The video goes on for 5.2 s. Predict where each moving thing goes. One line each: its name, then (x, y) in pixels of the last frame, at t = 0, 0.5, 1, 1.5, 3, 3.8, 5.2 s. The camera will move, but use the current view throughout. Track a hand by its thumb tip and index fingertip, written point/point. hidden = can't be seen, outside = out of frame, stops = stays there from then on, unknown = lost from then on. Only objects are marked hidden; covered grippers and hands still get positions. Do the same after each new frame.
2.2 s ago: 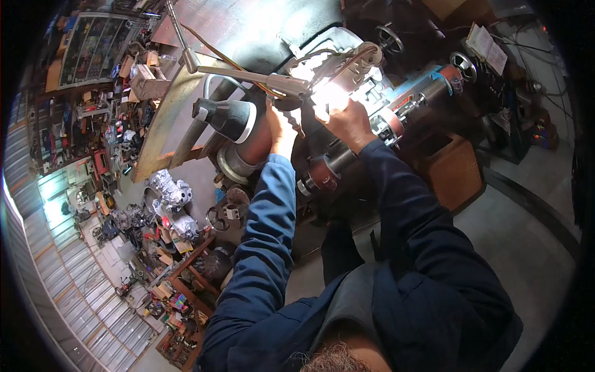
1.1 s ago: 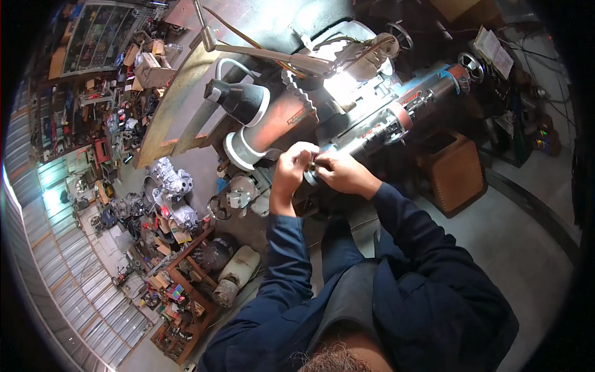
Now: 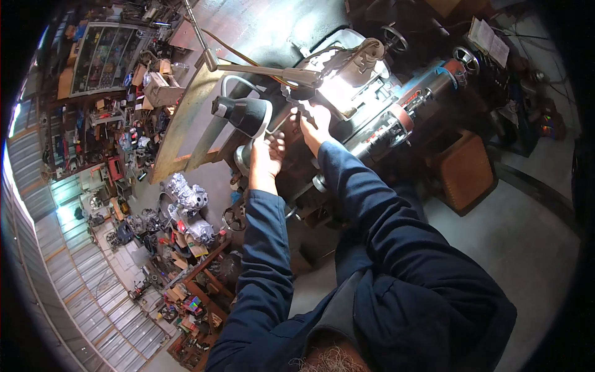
left hand: (260, 128)/(275, 133) (275, 137)/(276, 135) (270, 134)/(269, 134) (273, 136)/(272, 136) (264, 129)/(272, 130) (272, 128)/(275, 127) (274, 132)/(275, 131)
right hand: (299, 101)/(296, 113) (300, 101)/(295, 117) (297, 103)/(291, 115) (300, 101)/(292, 113) (299, 106)/(291, 109) (323, 108)/(337, 111) (290, 110)/(286, 110)

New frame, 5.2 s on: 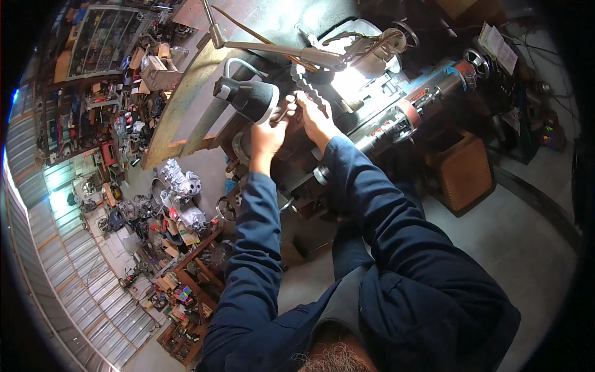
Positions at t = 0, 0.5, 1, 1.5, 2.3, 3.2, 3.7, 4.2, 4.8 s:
thin metal rod tool: (282, 114) (282, 117) (282, 117) (282, 115) (277, 115) (280, 126) (453, 189) (447, 196) (512, 188)
left hand: (280, 116)/(281, 115) (272, 115)/(275, 113) (278, 115)/(283, 112) (281, 120)/(282, 114) (281, 120)/(286, 117) (260, 153)/(272, 146) (325, 254)/(334, 263) (315, 182)/(301, 170) (350, 182)/(325, 160)
right hand: (299, 95)/(295, 94) (296, 102)/(295, 102) (299, 100)/(296, 99) (300, 101)/(296, 100) (300, 95)/(291, 109) (281, 119)/(281, 128) (451, 192)/(446, 200) (446, 205)/(448, 198) (513, 194)/(509, 193)

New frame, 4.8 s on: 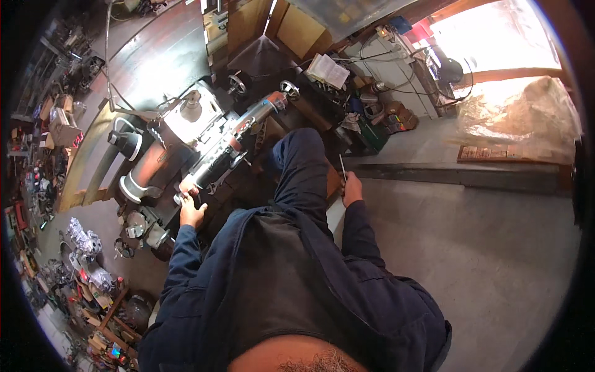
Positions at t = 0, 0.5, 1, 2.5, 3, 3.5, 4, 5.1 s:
steel and orange cylindrical work carriage: (233, 143) (233, 143) (233, 143) (233, 143) (232, 145) (234, 144) (225, 131) (221, 130)
large chrome spoked handwheel: (289, 90) (289, 90) (289, 90) (289, 86) (291, 87) (292, 86) (284, 77) (283, 74)
left hand: (205, 205)/(185, 192) (201, 210)/(184, 209) (176, 194)/(174, 193) (215, 189)/(212, 189) (217, 163)/(211, 158) (190, 186)/(180, 189) (173, 169)/(168, 173) (167, 175)/(155, 171)
right hand: (347, 173)/(342, 175) (346, 145)/(345, 146) (352, 92)/(355, 93) (286, 80)/(284, 74) (295, 98)/(294, 89) (295, 78)/(291, 75) (287, 62)/(272, 66) (278, 58)/(266, 68)

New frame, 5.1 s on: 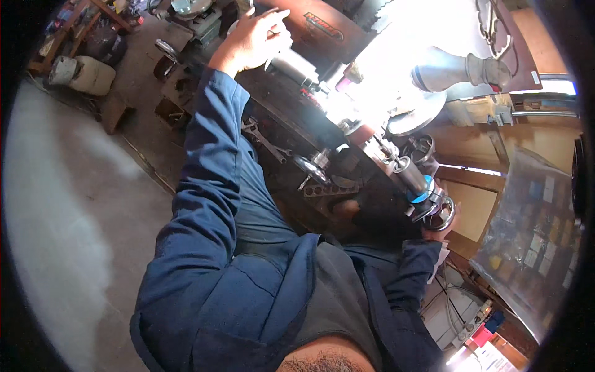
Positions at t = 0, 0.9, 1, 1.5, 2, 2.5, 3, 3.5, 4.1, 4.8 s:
steel and orange cylindrical work carriage: (361, 133) (362, 131) (359, 128) (365, 117) (361, 116) (355, 116) (351, 148) (338, 145) stops
large chrome spoked handwheel: (440, 213) (445, 205) (444, 203) (441, 203) (423, 227) stops
small chrome handwheel with crank: (311, 169) (311, 169) (311, 169) (311, 169) (311, 169) (311, 169) (311, 169) (308, 172) (310, 173) (334, 183)
left hand: (281, 36)/(287, 15) (287, 35)/(288, 17) (287, 32)/(286, 16) (280, 29)/(281, 21) (269, 25)/(266, 22) (266, 23)/(266, 15) (227, 55)/(226, 59) (262, 149)/(281, 157) (272, 140)/(296, 151) (305, 155)/(316, 155)
right hand: (460, 203)/(442, 187) (454, 202)/(456, 199) (454, 199)/(454, 196) (452, 194)/(450, 192) (470, 169)/(463, 168) (436, 145)/(427, 145) (426, 135)/(418, 140) (406, 162)/(403, 166) (421, 138)/(419, 137) (408, 145)/(408, 144)

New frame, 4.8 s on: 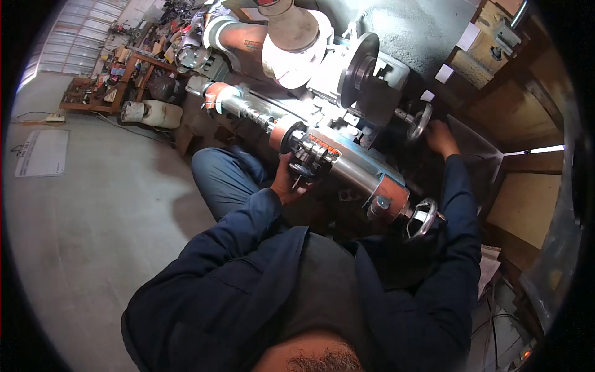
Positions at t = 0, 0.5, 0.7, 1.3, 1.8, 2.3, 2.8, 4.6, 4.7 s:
thin metal rod tool: hidden hidden hidden hidden hidden (384, 347) hidden (384, 360) (384, 360)
notebook with yellow striped cover: (489, 270) (489, 270) (489, 270) (489, 270) (489, 270) (489, 270) (489, 270) (467, 284) (462, 290)
small chrome handwheel with crank: (302, 171) (297, 168) (295, 170) (292, 162) stops
dark steel handwheel: (420, 122) (419, 123) (416, 123) (408, 116) (416, 121) stops
left hand: (293, 153)/(310, 152) (277, 163)/(300, 151) (308, 177)/(281, 157) (284, 152)/(271, 138) (241, 136)/(231, 121) (240, 111)/(220, 115) (246, 106)/(226, 109) (304, 195)/(310, 184) (310, 201)/(317, 190)
right hand: (425, 127)/(428, 126) (416, 141)/(417, 141) (413, 136)/(416, 135) (429, 119)/(432, 119) (415, 275)/(412, 273) (402, 309)/(403, 318) (398, 347)/(396, 356) (432, 307)/(442, 317) (425, 312)/(436, 322)

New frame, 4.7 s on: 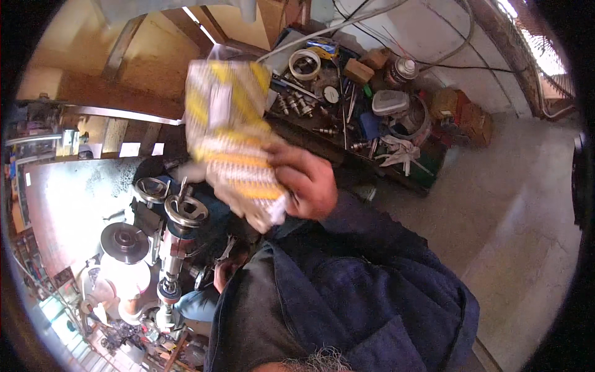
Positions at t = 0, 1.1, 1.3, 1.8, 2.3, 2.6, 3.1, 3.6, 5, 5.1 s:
notebook with yellow striped cover: (236, 139) (254, 219) (259, 216) (284, 222) (290, 88) (277, 77) (260, 88) (260, 88) hidden hidden
silver wrench: (351, 104) (351, 104) hidden hidden hidden hidden (330, 140) (161, 281) (79, 251) (65, 229)
left hand: (226, 271)/(215, 267) (250, 196)/(263, 187) (256, 194)/(269, 184) (271, 227)/(279, 196) (282, 98)/(262, 82) (281, 85)/(268, 72) (256, 140)/(257, 124) (162, 259)/(161, 245) (179, 329)/(180, 327) (188, 326)/(189, 327)
right hand: (275, 179)/(279, 165) (305, 172)/(298, 166) (349, 109)/(350, 108) (348, 99)/(351, 100) (356, 96)/(363, 94) (362, 103)/(368, 102) (373, 137)/(373, 125) (200, 240)/(189, 225) (76, 234)/(79, 226) (67, 230)/(71, 219)

